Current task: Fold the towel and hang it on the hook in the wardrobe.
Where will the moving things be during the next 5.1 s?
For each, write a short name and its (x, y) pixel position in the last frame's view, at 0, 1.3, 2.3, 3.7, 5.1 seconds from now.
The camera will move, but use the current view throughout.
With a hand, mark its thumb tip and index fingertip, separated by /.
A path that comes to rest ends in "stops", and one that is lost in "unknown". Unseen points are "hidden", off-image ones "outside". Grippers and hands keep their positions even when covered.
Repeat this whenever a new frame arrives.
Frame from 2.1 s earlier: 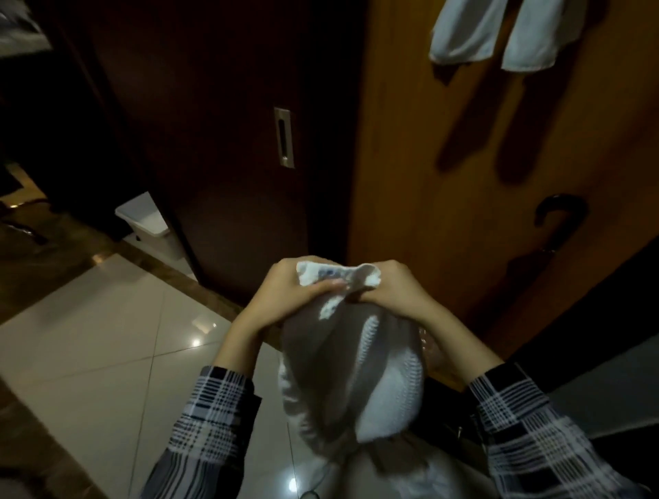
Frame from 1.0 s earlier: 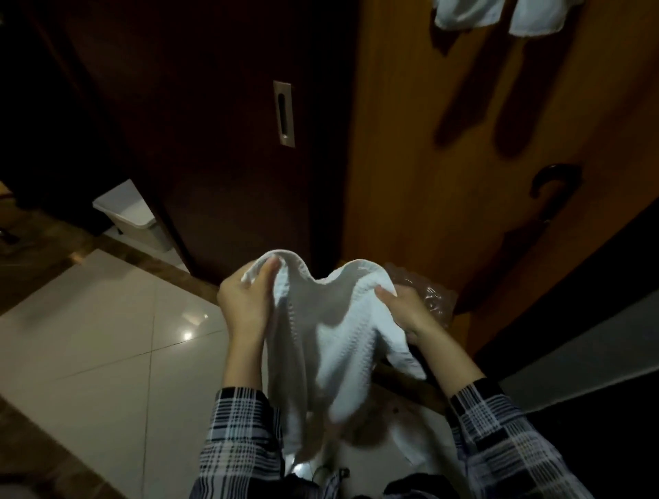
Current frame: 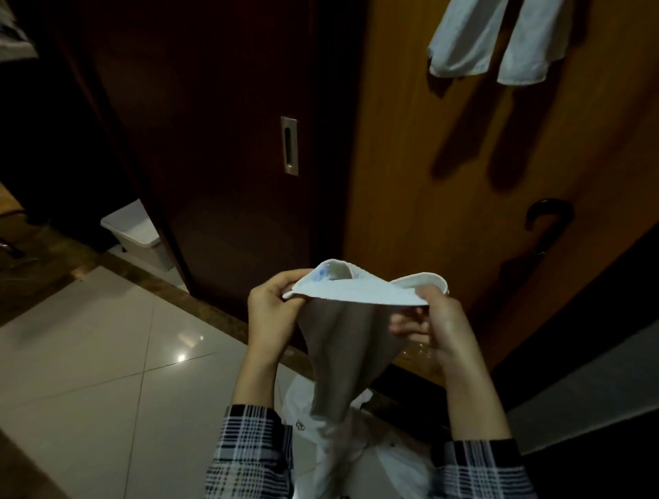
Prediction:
white bumpy-textured towel: (350, 334) (357, 357) (350, 380) (320, 370) (340, 359)
left hand: (308, 290)/(317, 269) (304, 335)/(303, 327) (312, 314)/(316, 314) (300, 295)/(306, 288) (335, 288)/(338, 274)
right hand: (417, 292)/(404, 300) (429, 298)/(411, 298) (450, 338)/(441, 333) (388, 385)/(373, 372) (355, 282)/(349, 286)

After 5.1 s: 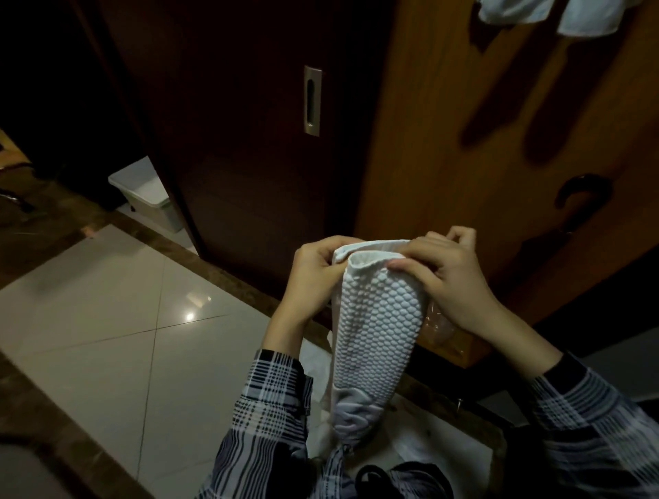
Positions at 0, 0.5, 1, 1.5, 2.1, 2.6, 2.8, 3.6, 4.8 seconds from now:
white bumpy-textured towel: (371, 334) (372, 324) (365, 321) (360, 323) (357, 308) (371, 275) (382, 261) (361, 272) (376, 301)
left hand: (366, 259)/(372, 245) (362, 242)/(375, 250) (373, 240)/(377, 241) (371, 251)/(365, 250) (355, 235)/(354, 242) (371, 292)/(375, 247) (391, 308)/(403, 245) (358, 215)/(358, 205) (372, 270)/(379, 258)
right hand: (393, 254)/(384, 258) (384, 251)/(384, 253) (376, 242)/(374, 245) (387, 268)/(410, 245) (361, 296)/(367, 267) (384, 240)/(378, 219) (402, 203)/(392, 187) (368, 309)/(360, 280) (440, 172)/(385, 205)

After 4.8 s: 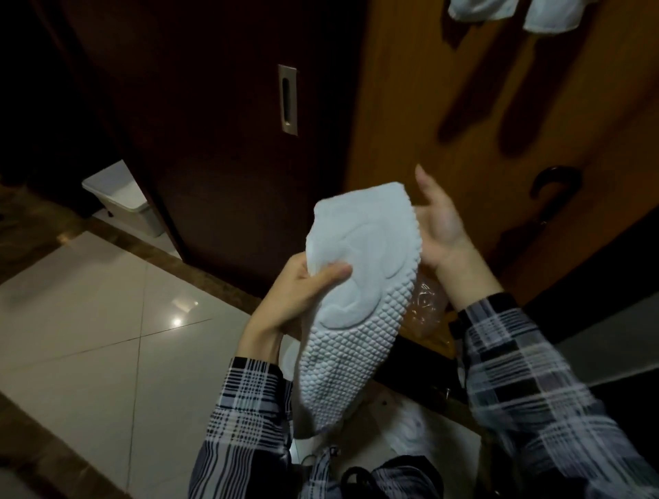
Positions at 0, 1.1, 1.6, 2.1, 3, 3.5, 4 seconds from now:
white bumpy-textured towel: (355, 298) (340, 277) (353, 265) (341, 285) (352, 295) (348, 287) (352, 294)
left hand: (349, 268)/(356, 256) (320, 246)/(350, 253) (341, 239)/(332, 212) (319, 209)/(328, 259) (344, 221)/(349, 213) (356, 219)/(357, 210) (319, 209)/(330, 210)
right hand: (413, 169)/(361, 203) (372, 206)/(357, 208) (400, 239)/(394, 213) (368, 191)/(367, 194) (357, 212)/(353, 203) (361, 194)/(364, 197) (383, 205)/(387, 194)

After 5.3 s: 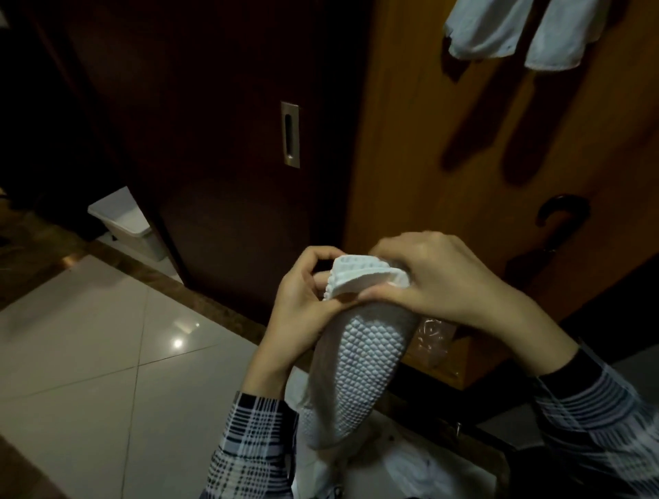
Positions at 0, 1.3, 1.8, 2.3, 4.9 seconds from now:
white bumpy-textured towel: (355, 350) (393, 276) (400, 270) (413, 274) outside
left hand: (372, 296)/(352, 258) (384, 233)/(368, 199) (371, 356)/(347, 372) (376, 269)/(371, 262) unknown
right hand: (358, 287)/(363, 256) (383, 280)/(384, 260) (420, 239)/(408, 225) (521, 286)/(496, 277) outside

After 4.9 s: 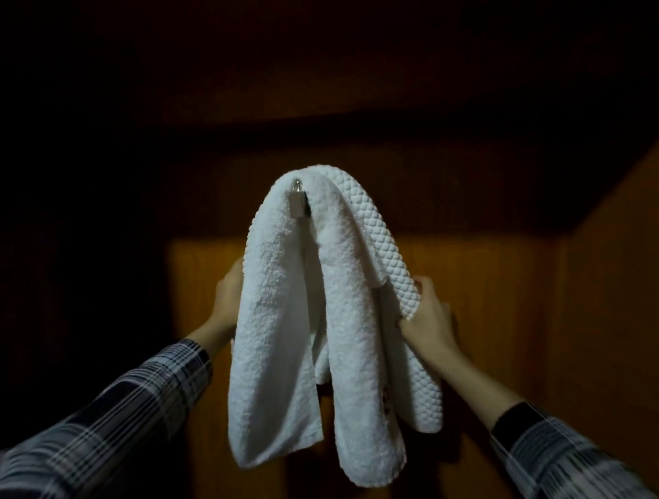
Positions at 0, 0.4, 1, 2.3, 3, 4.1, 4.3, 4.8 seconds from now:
white bumpy-textured towel: (383, 262) (384, 269) (385, 280) hidden hidden hidden hidden hidden

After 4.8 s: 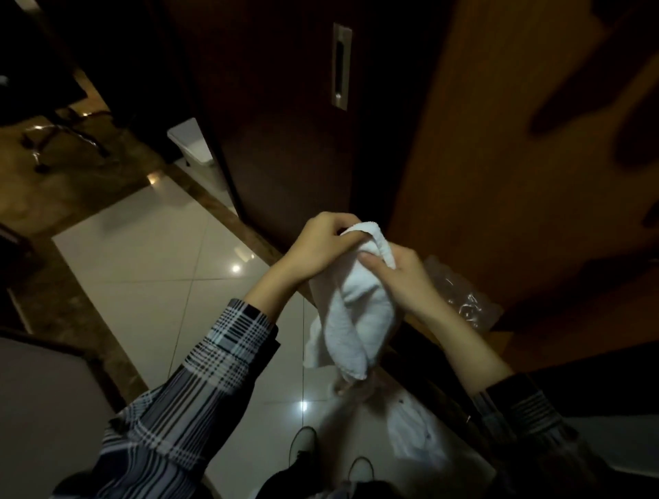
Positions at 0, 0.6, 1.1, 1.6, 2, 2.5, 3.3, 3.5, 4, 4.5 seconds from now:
white towel with red flower embroidery: (355, 303) (375, 273) (343, 307) (346, 327) (367, 306) (377, 289) (356, 265) (346, 259) (319, 308) (310, 333)
left hand: (371, 231)/(371, 245) (299, 266)/(295, 261) (367, 244)/(381, 245) (354, 249)/(360, 205) (326, 266)/(338, 264) (289, 254)/(287, 268) (360, 261)/(358, 215) (327, 242)/(330, 203) (313, 256)/(323, 213) (309, 247)/(319, 210)
right hand: (359, 255)/(352, 248) (422, 163)/(416, 179) (338, 290)/(366, 224) (352, 236)/(341, 226) (388, 197)/(372, 211) (473, 212)/(459, 218) (332, 232)/(359, 215) (313, 252)/(334, 199) (316, 266)/(333, 220) (312, 258)/(315, 277)

